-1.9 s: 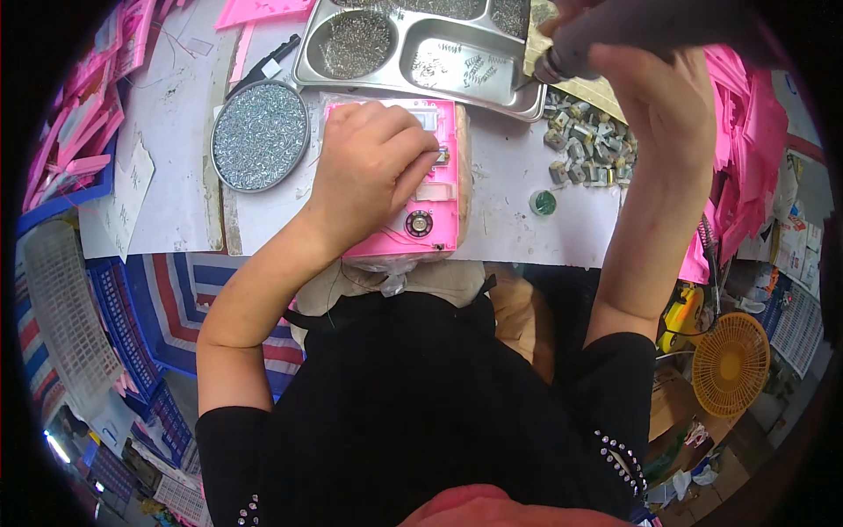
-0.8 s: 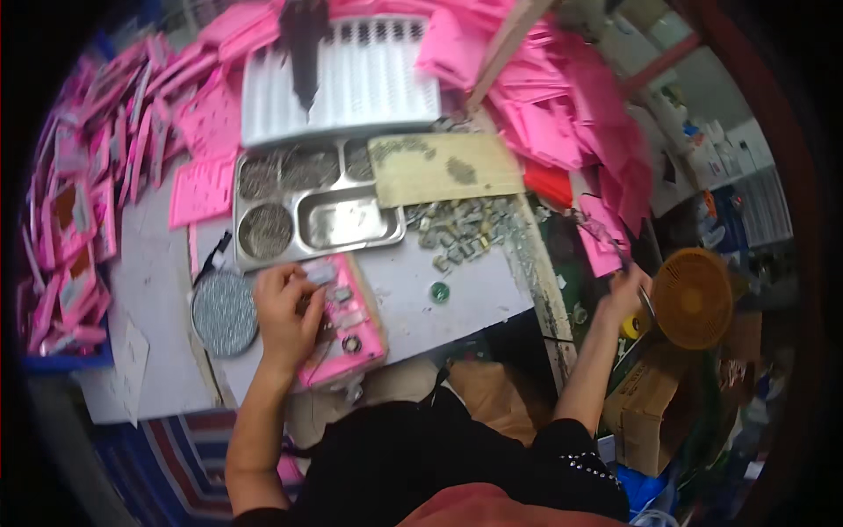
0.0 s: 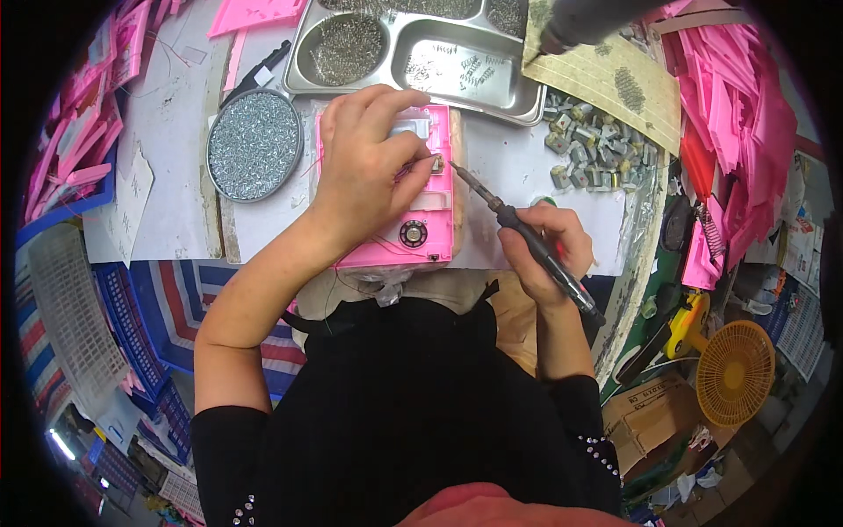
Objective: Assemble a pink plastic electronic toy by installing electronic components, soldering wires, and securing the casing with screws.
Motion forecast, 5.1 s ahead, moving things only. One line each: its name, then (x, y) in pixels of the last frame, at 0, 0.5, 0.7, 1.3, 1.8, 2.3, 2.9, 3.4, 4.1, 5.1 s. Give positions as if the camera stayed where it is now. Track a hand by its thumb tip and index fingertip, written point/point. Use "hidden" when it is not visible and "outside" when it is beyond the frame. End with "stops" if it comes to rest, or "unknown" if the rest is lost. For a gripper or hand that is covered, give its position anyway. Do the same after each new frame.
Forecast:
left hand: (424, 162)/(415, 158) (424, 163)/(415, 157) (424, 163)/(415, 157) (423, 164)/(416, 156) (424, 164)/(419, 155) (423, 164)/(420, 155) (421, 163)/(421, 154) (418, 164)/(422, 151) (413, 179)/(423, 168) (423, 174)/(424, 163)
right hand: (493, 233)/(520, 214) (486, 227)/(510, 206) (482, 228)/(506, 210) (491, 232)/(515, 213) (481, 227)/(503, 210) (492, 225)/(512, 207) (497, 225)/(518, 208) (493, 226)/(518, 210) (509, 230)/(530, 213) (485, 238)/(507, 218)

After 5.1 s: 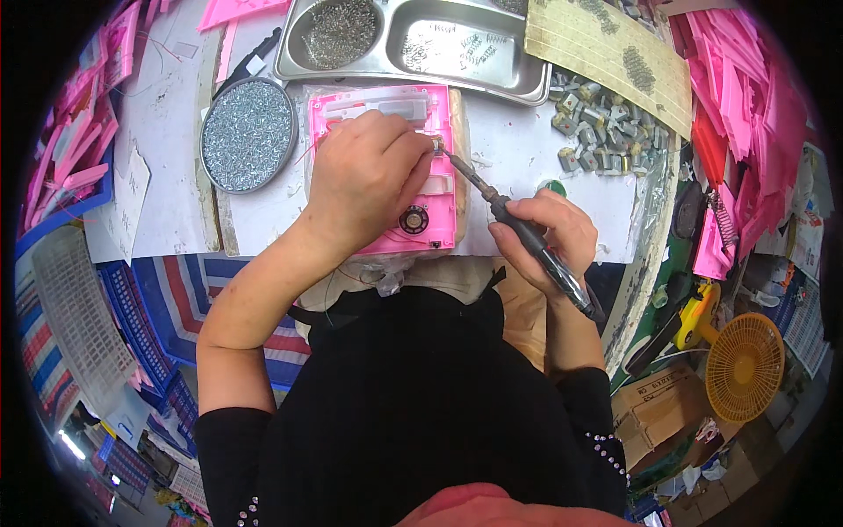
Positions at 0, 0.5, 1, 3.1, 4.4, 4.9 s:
black soldering iron: (527, 235) (526, 232) (541, 233) (456, 127) (453, 120) (514, 170)
left hand: (422, 158)/(423, 145) (423, 157)/(422, 149) (423, 155)/(422, 148) (382, 137)/(382, 127) (390, 143)/(389, 135) (380, 141)/(372, 136)
right hand: (490, 223)/(512, 202) (492, 222)/(513, 201) (507, 221)/(530, 201) (418, 142)/(435, 78) (403, 131)/(424, 62) (471, 169)/(501, 129)

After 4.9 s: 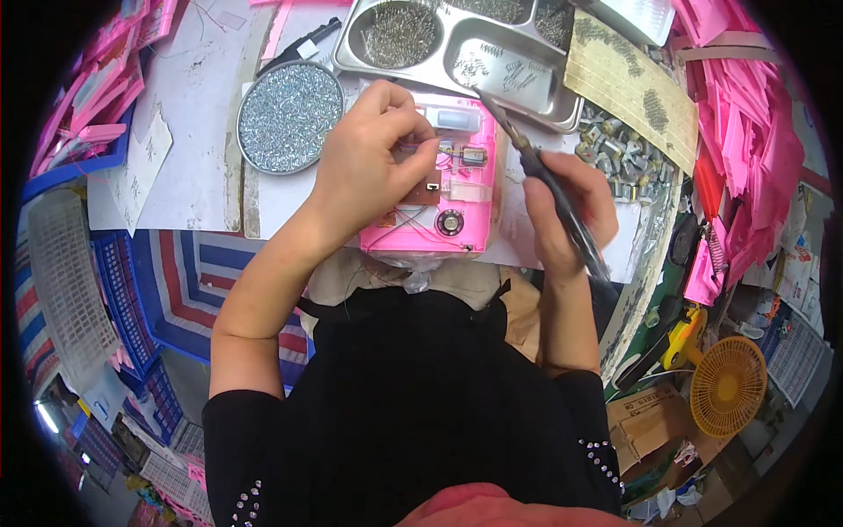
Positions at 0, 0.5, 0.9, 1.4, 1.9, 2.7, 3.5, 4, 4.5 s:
black soldering iron: (551, 188) (527, 222) (523, 216) (530, 219) (530, 217) (524, 209) (546, 223) (562, 221) (598, 235)
left hand: (431, 144)/(423, 138) (427, 140)/(418, 135) (429, 141)/(417, 139) (429, 138)/(417, 137) (428, 137)/(419, 136) (426, 139)/(416, 135) (424, 137)/(415, 135) (423, 138)/(414, 134) (410, 202)/(422, 187)
right hand: (513, 183)/(545, 152) (493, 209)/(514, 189) (491, 208)/(512, 186) (495, 208)/(515, 189) (501, 209)/(518, 186) (493, 202)/(509, 180) (518, 218)/(539, 196) (534, 213)/(558, 194) (577, 227)/(601, 210)

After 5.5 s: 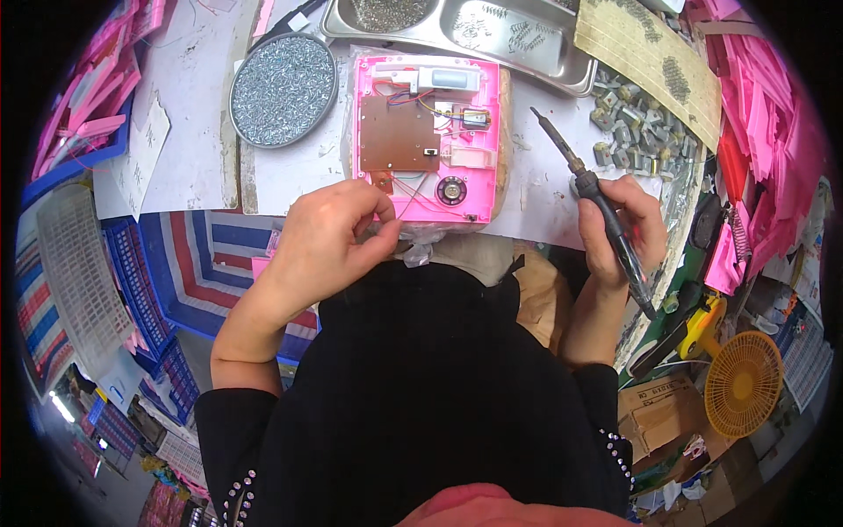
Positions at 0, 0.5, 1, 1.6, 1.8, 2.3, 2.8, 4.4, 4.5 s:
black soldering iron: (601, 211) (609, 217) (628, 220) (629, 222) (632, 223) (607, 222) (575, 226) (553, 214) (554, 215)
left hand: (388, 223)/(379, 216) (451, 132)/(444, 123) (466, 131)/(474, 124) (460, 152)/(464, 141) (458, 147)/(461, 138) (447, 155)/(451, 144) (447, 172)/(448, 159) stops
right hand: (575, 198)/(606, 179) (571, 202)/(601, 182) (582, 203)/(608, 184) (583, 204)/(609, 185) (586, 207)/(612, 189) (572, 216)/(598, 194) (553, 228)/(567, 206) (537, 205)/(546, 195) (538, 206)/(548, 197)

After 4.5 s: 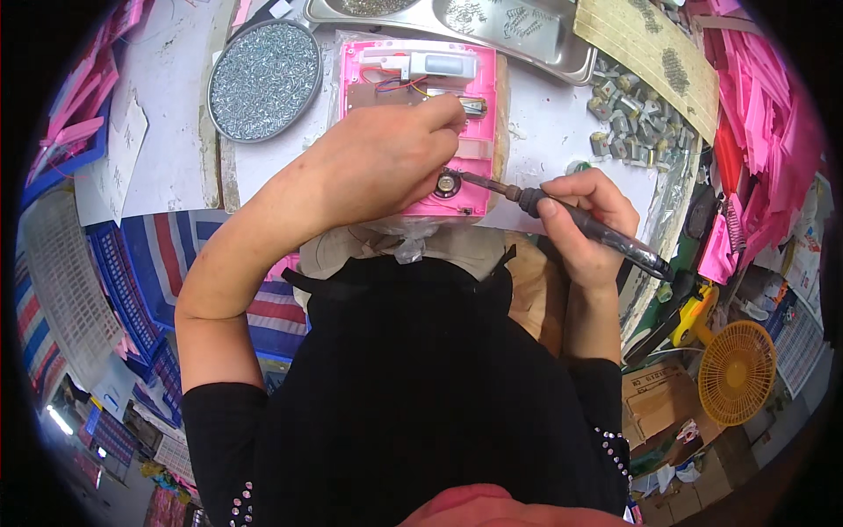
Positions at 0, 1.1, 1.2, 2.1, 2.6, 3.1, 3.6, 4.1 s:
black soldering iron: (564, 215) (562, 220) (563, 220) (726, 324) (731, 258) (739, 249) stops
left hand: (436, 166)/(435, 153) (432, 167)/(435, 160) (433, 169)/(435, 161) (417, 166)/(426, 156) (416, 168)/(437, 147) (407, 174)/(443, 151) (397, 174)/(422, 150) (430, 131)/(450, 109)
right hand: (535, 199)/(545, 188) (529, 209)/(541, 194) (528, 207)/(540, 192) (731, 305)/(728, 316) (735, 277)/(728, 274) (560, 194)/(566, 181) (499, 120)/(507, 109) (471, 109)/(492, 99)

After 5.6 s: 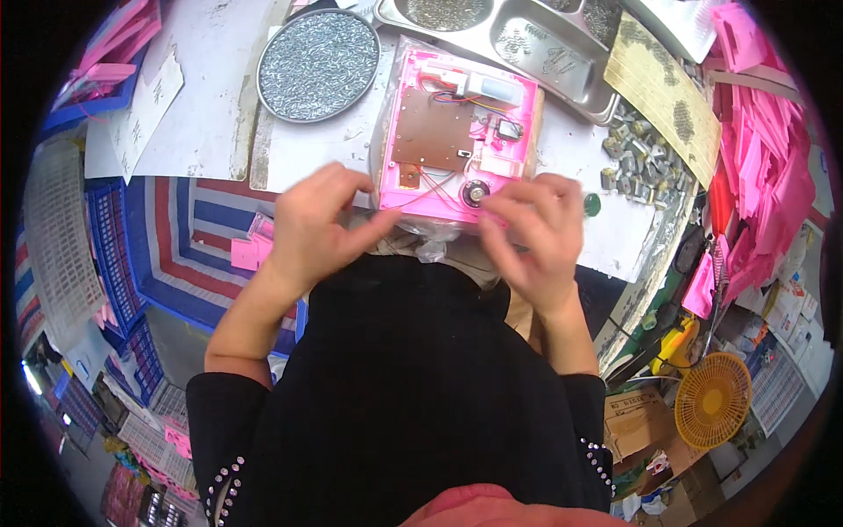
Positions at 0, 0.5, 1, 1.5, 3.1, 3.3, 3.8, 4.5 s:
pink plastic back cover: hidden hidden hidden hidden (489, 74) (490, 133) (465, 137) (458, 140)
left hand: (380, 203)/(368, 191) (398, 248)/(392, 245) (383, 224)/(392, 191) (382, 217)/(399, 203) (431, 125)/(409, 37) (444, 166)/(436, 70) (407, 172)/(390, 108) (399, 179)/(389, 119)
right hand: (485, 218)/(491, 204) (402, 223)/(400, 203) (475, 182)/(480, 153) (684, 113)/(693, 106) (544, 166)/(589, 107) (517, 202)/(547, 158) (500, 191)/(529, 150) (490, 203)/(522, 148)

